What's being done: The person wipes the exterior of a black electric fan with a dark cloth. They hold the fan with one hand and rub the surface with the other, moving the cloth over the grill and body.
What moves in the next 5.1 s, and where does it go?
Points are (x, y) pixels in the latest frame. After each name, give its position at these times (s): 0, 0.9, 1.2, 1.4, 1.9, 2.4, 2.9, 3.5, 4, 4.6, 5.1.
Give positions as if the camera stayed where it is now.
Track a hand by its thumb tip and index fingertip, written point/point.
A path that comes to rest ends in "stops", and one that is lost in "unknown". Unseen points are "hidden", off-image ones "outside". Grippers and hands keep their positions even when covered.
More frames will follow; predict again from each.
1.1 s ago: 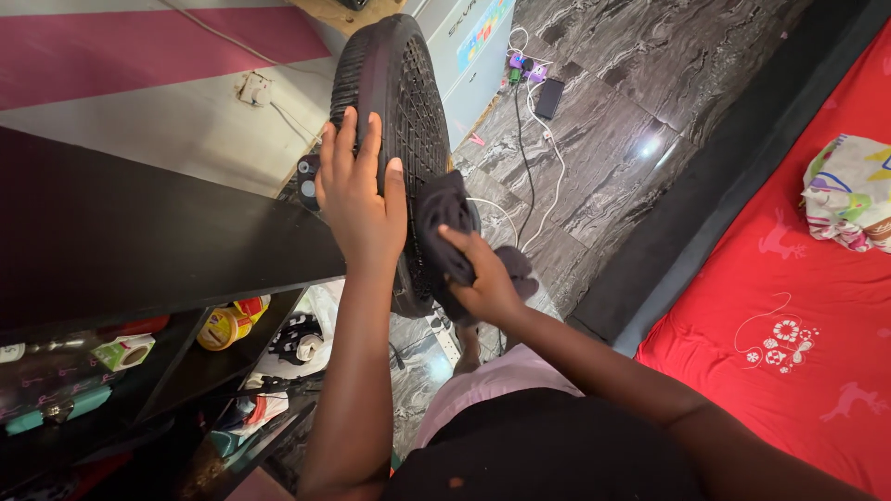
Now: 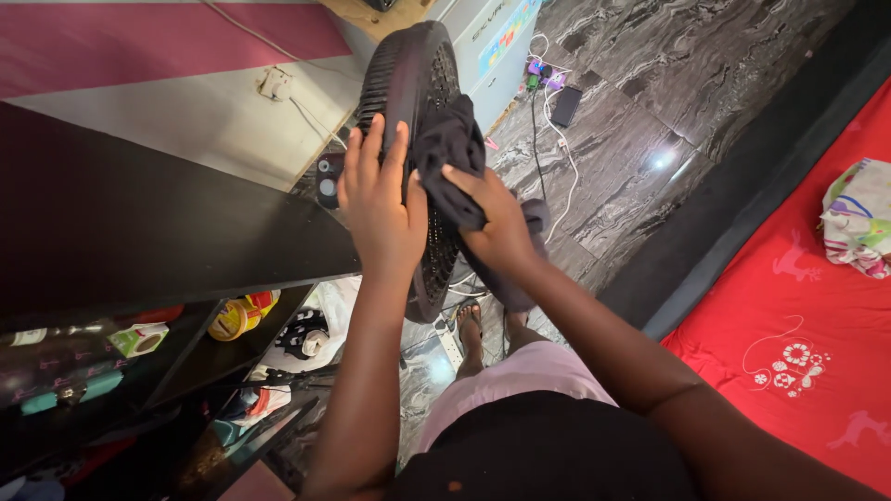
dark cloth: (462, 174) (465, 311) (470, 283) (472, 253) (442, 208) (451, 262) (441, 201) (454, 171) (463, 168) (432, 95) (415, 99)
left hand: (414, 170)/(405, 123) (408, 167)/(400, 124) (407, 168)/(399, 125) (408, 170)/(398, 128) (392, 171)/(398, 130) (397, 167)/(401, 125) (399, 170)/(404, 129) (396, 175)/(397, 132) (386, 172)/(389, 130) (381, 175)/(385, 134) (385, 178)/(386, 140)
right hand: (464, 216)/(441, 167) (460, 303)/(466, 266) (470, 273)/(476, 238) (471, 259)/(486, 212) (438, 261)/(432, 196) (455, 301)/(446, 253) (447, 255)/(434, 194) (451, 208)/(445, 144) (460, 180)/(454, 116) (441, 143)/(411, 74) (432, 152)/(402, 107)

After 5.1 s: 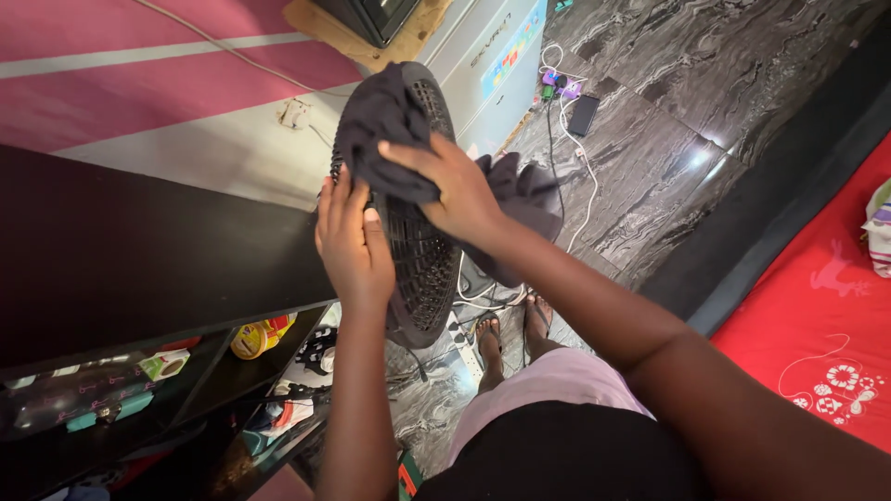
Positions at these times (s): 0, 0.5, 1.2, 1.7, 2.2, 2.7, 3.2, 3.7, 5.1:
dark cloth: (394, 139) (478, 194) (474, 338) (477, 272) (464, 330) (445, 267) (422, 219) (472, 325) (475, 364)
black electric fan: (404, 209) (409, 201) (409, 216) (406, 258) (399, 265) (398, 268) (392, 264) (405, 254) (412, 261)
left hand: (369, 213)/(370, 178) (370, 211)/(370, 172) (378, 210)/(381, 168) (389, 227)/(384, 184) (392, 227)/(382, 186) (428, 245)/(362, 183) (424, 247)/(375, 178) (421, 243)/(374, 177) (419, 231)/(390, 174)
right hand: (415, 186)/(380, 148) (458, 186)/(450, 139) (474, 345)/(462, 297) (472, 280)/(461, 223) (481, 353)/(452, 313) (457, 298)/(417, 265) (439, 236)/(383, 199) (489, 355)/(458, 312) (493, 397)/(473, 355)

